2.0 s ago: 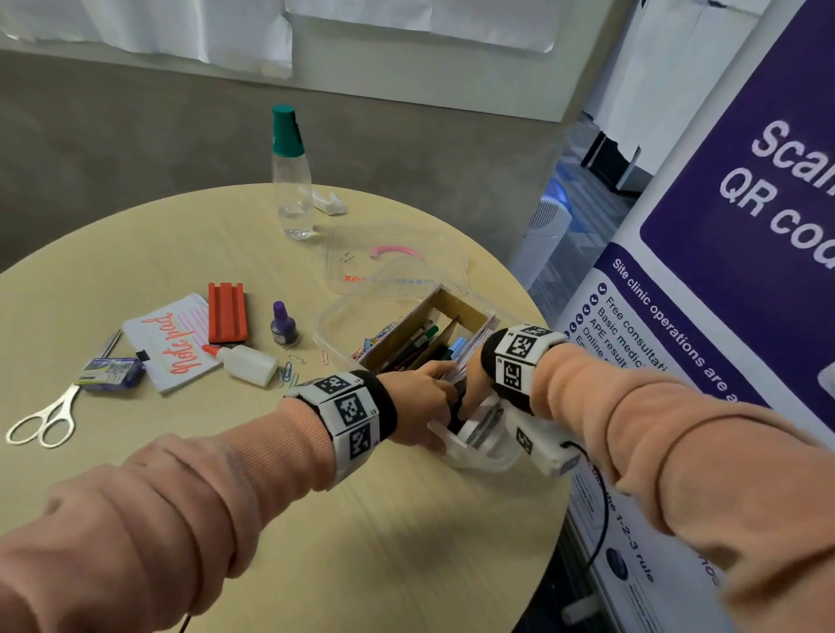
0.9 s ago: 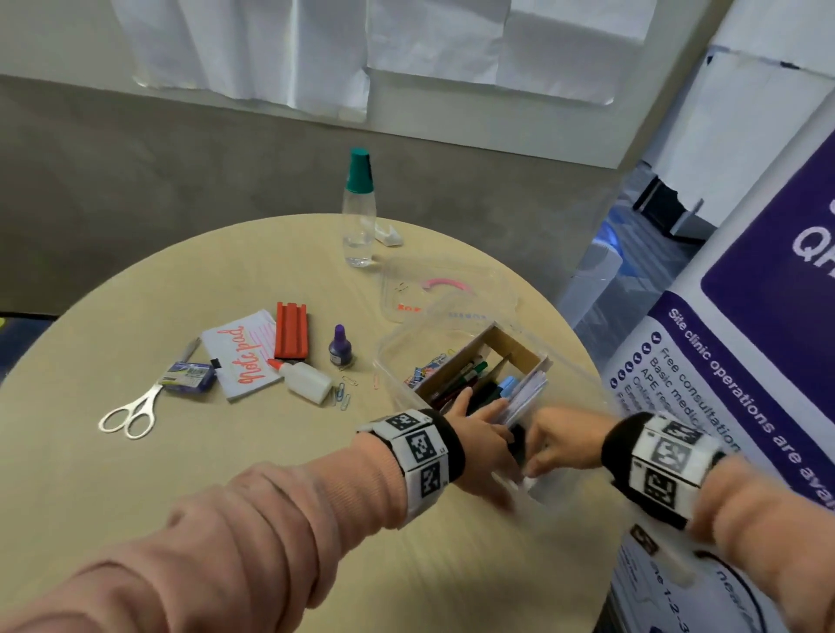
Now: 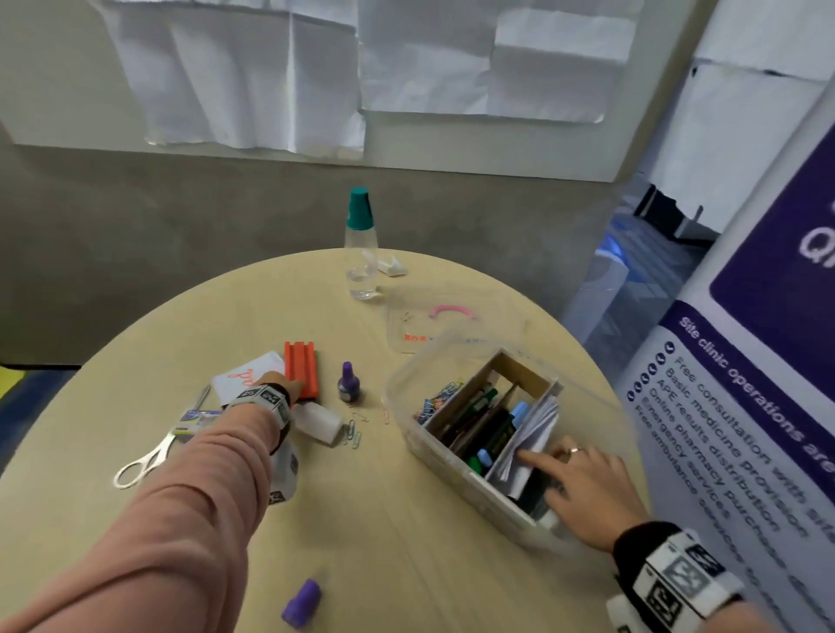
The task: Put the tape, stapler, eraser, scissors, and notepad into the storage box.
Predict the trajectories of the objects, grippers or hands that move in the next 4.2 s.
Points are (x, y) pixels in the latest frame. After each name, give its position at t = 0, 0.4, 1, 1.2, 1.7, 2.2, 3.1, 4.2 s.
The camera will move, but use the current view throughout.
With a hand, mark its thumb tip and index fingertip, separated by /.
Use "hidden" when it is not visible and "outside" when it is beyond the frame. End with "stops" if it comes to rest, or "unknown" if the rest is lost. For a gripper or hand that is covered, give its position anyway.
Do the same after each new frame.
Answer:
red ridged block: (301, 368) (304, 352) (497, 432) (518, 463) (553, 453) (553, 447) (539, 485) (539, 485)
white glue bottle with orange tip: (316, 422) (316, 422) (316, 422) (316, 422) (316, 422) (316, 422) (320, 424) (322, 401)
white tape rolls: (551, 517) (551, 517) (551, 517) (551, 517) (551, 517) (551, 517) (551, 517) (554, 500)
left hand: (301, 391)/(287, 395) (303, 370)/(290, 376) (482, 421)/(478, 408) (507, 446)/(504, 435) (560, 462)/(532, 437) (538, 475)/(529, 433) (290, 421)/(318, 388) (313, 417)/(317, 381)
right hand: (542, 476)/(510, 438) (538, 478)/(515, 439) (571, 472)/(528, 406) (566, 465)/(537, 383) (561, 467)/(529, 399) (573, 476)/(527, 461) (555, 444)/(538, 440) (537, 468)/(534, 438)

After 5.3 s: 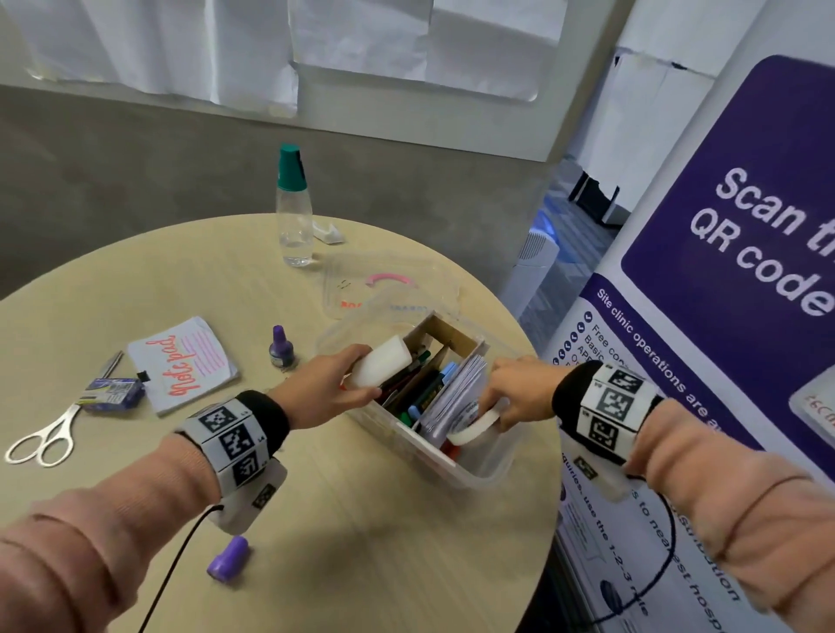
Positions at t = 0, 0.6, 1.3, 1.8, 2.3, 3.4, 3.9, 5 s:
white glue bottle with orange tip: (381, 363) (380, 362) (387, 358) (456, 366) (514, 373) (488, 383) stops
white tape rolls: (478, 426) (490, 442) (477, 449) (475, 438) stops
purple cap-shaped stamp: (228, 559) (228, 559) (228, 559) (228, 559) (228, 559) hidden (231, 560) (487, 395)
left hand: (382, 386)/(377, 351) (380, 385)/(375, 350) (385, 384)/(385, 348) (443, 384)/(438, 339) (395, 429)/(399, 420) (397, 431)/(405, 419) (228, 572)/(244, 518) (277, 343)/(280, 334)
right hand: (489, 423)/(473, 418) (507, 437)/(489, 429) (480, 442)/(479, 442) (453, 386)/(440, 351) (498, 362)/(499, 361) (458, 414)/(465, 383) (402, 422)/(390, 412) (488, 391)/(480, 385)

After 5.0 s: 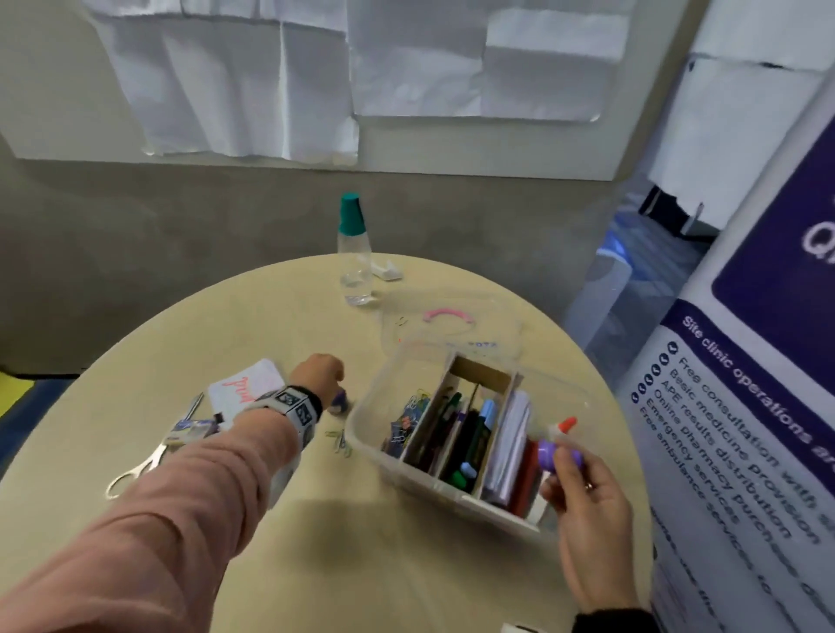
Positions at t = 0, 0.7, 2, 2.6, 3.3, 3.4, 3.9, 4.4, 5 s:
purple cap-shaped stamp: (557, 456) (571, 379) (537, 428) (530, 428) stops
small purple ink bottle: (338, 398) (534, 328) hidden hidden hidden hidden hidden hidden hidden
small blue box: (190, 432) (190, 432) (190, 432) (190, 432) (199, 436) (215, 414) (427, 384) (564, 416) (548, 434)
clear plastic storage box: (467, 437) (467, 437) (467, 437) (467, 437) (467, 437) (467, 437) (467, 437) (482, 444) (482, 446)
left hand: (337, 386)/(339, 377) (520, 299)/(522, 290) (528, 393)/(524, 378) (212, 353)/(221, 344) (191, 441)/(193, 418) (213, 428)/(209, 399) (407, 419)/(406, 370) (417, 415)/(424, 389) (414, 414)/(424, 401)
right hand: (558, 450)/(548, 443) (572, 380)/(570, 385) (546, 407)/(545, 401) (511, 399)/(530, 408) (409, 386)/(391, 386) (388, 392)/(368, 390) (438, 388)/(434, 376) (567, 409)/(564, 383) (559, 424)/(565, 419)

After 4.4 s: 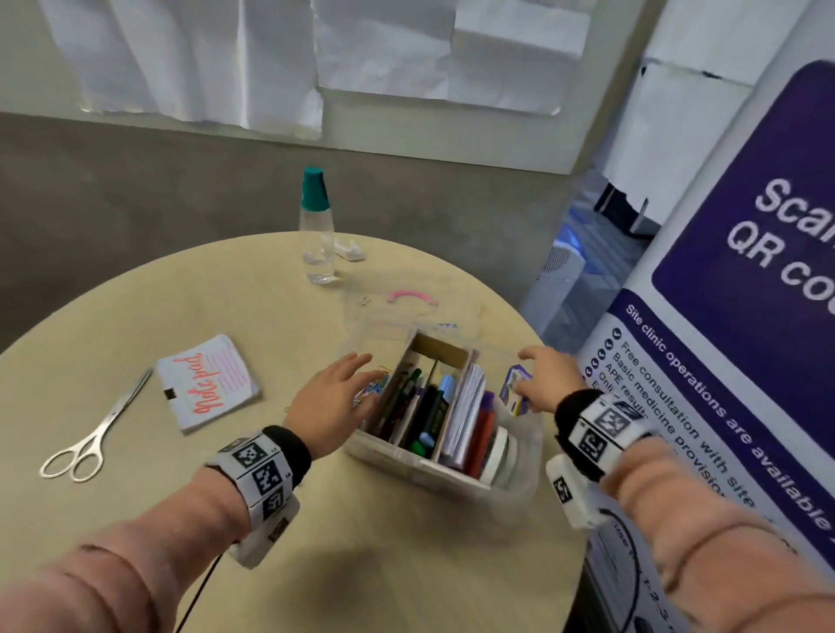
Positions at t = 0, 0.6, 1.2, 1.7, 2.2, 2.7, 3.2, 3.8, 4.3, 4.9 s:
small blue box: (517, 389) (503, 406) (505, 411) stops
white notepad with orange lettering: (207, 381) (207, 381) (207, 381) (210, 379) (237, 352) (317, 357) (473, 366) (547, 383) (533, 365) (570, 308)
silver scissors: (95, 435) (95, 435) (95, 435) (95, 435) (95, 435) (95, 435) (110, 417) (133, 453) (143, 375) (487, 371)
clear plastic storage box: (441, 415) (440, 417) (424, 410) (433, 395) (432, 405) (429, 415) (429, 415) (429, 415) (429, 415) (457, 407)
left hand: (379, 388)/(386, 364) (376, 387)/(386, 376) (213, 373)/(228, 361) (201, 398)/(171, 404) (202, 377)/(197, 376) (202, 383)/(206, 378) (112, 454)/(96, 441) (108, 481)/(100, 469) (139, 399)/(133, 403) (458, 380)/(455, 374)
right hand: (520, 382)/(519, 359) (513, 398)/(518, 393) (447, 363)/(444, 368) (312, 453)/(304, 416) (311, 417)/(312, 391) (310, 378)/(314, 366) (491, 364)/(497, 355) (554, 382)/(580, 370) (548, 366)/(567, 349) (597, 324)/(606, 306)

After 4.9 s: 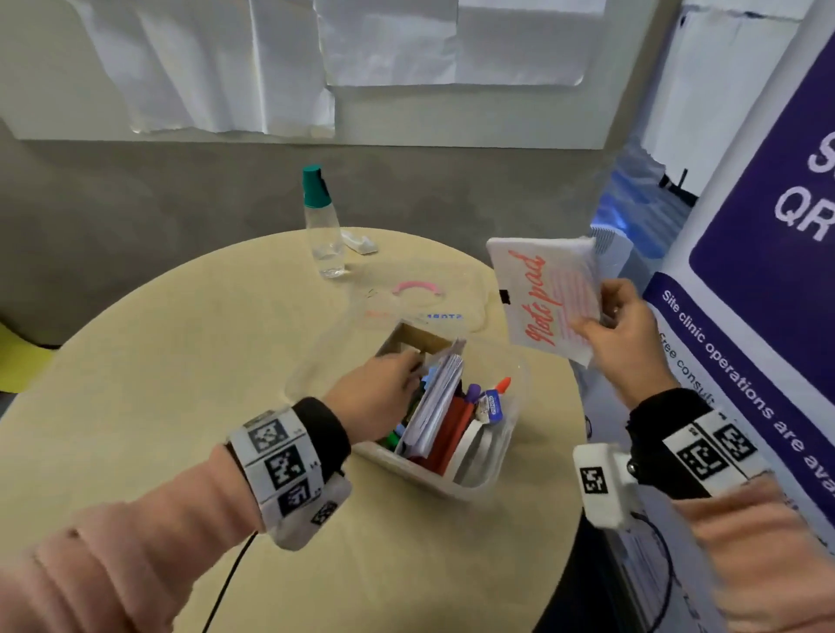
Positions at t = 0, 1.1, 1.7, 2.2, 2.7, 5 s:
white tape rolls: (470, 453) (470, 453) (470, 453) (462, 462) (470, 401) (392, 373)
small blue box: (489, 407) (489, 407) (489, 407) (489, 407) (489, 407) (468, 417)
white notepad with orange lettering: (545, 295) (480, 415) (438, 405) (452, 370) (450, 353) (395, 372)
silver scissors: (428, 362) hidden hidden (457, 354) (454, 352) (321, 434)
left hand: (416, 371)/(420, 365) (435, 429)/(441, 394) (462, 369)/(419, 409) (428, 402)/(414, 388) (428, 389)/(422, 403) (375, 373)/(382, 369)
right hand: (571, 313)/(581, 292) (497, 373)/(483, 388) (454, 366)/(440, 373) (461, 457)/(457, 452) (457, 392)/(467, 400) (454, 412)/(465, 402)

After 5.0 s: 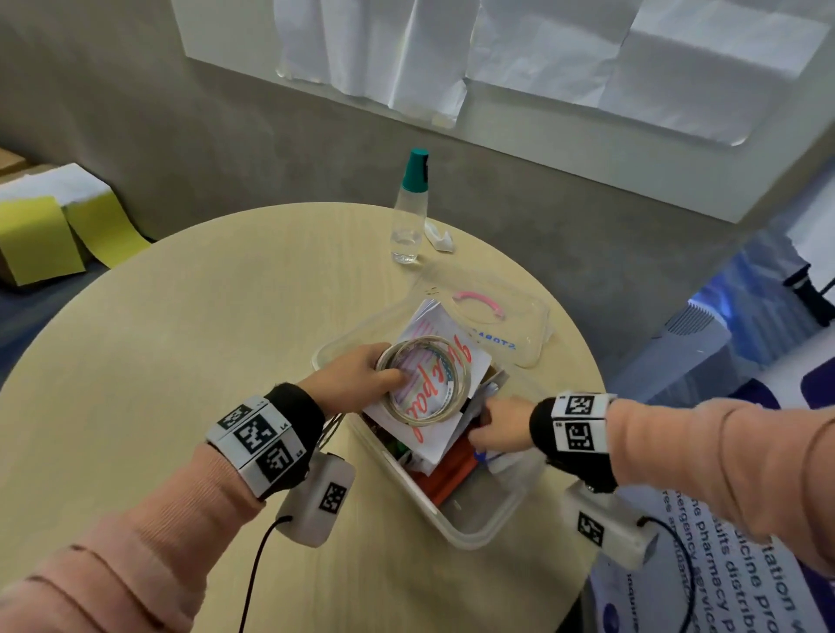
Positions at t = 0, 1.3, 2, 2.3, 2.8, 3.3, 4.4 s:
white tape rolls: (424, 380) (428, 382) (469, 396) (518, 423) (540, 406) (572, 394) (645, 477)
small blue box: (485, 454) hidden (491, 473) stops
white notepad with orange lettering: (428, 381) (429, 378) (462, 385) (504, 386) (500, 388) (501, 398) (547, 465)
silver scissors: (330, 424) (329, 430) (430, 368) (475, 341) (495, 341) (482, 342) (396, 389)
left hand: (408, 374)/(416, 372) (407, 375)/(417, 372) (441, 379)/(446, 377) (477, 390)/(479, 386) (524, 389)/(514, 381) (476, 405)/(502, 390) (467, 468)/(481, 384)
right hand: (473, 443)/(487, 437) (498, 466)/(460, 444) (513, 424)/(507, 427) (504, 393)/(513, 330) (523, 361)/(534, 361) (528, 363)/(524, 338) (625, 439)/(585, 427)

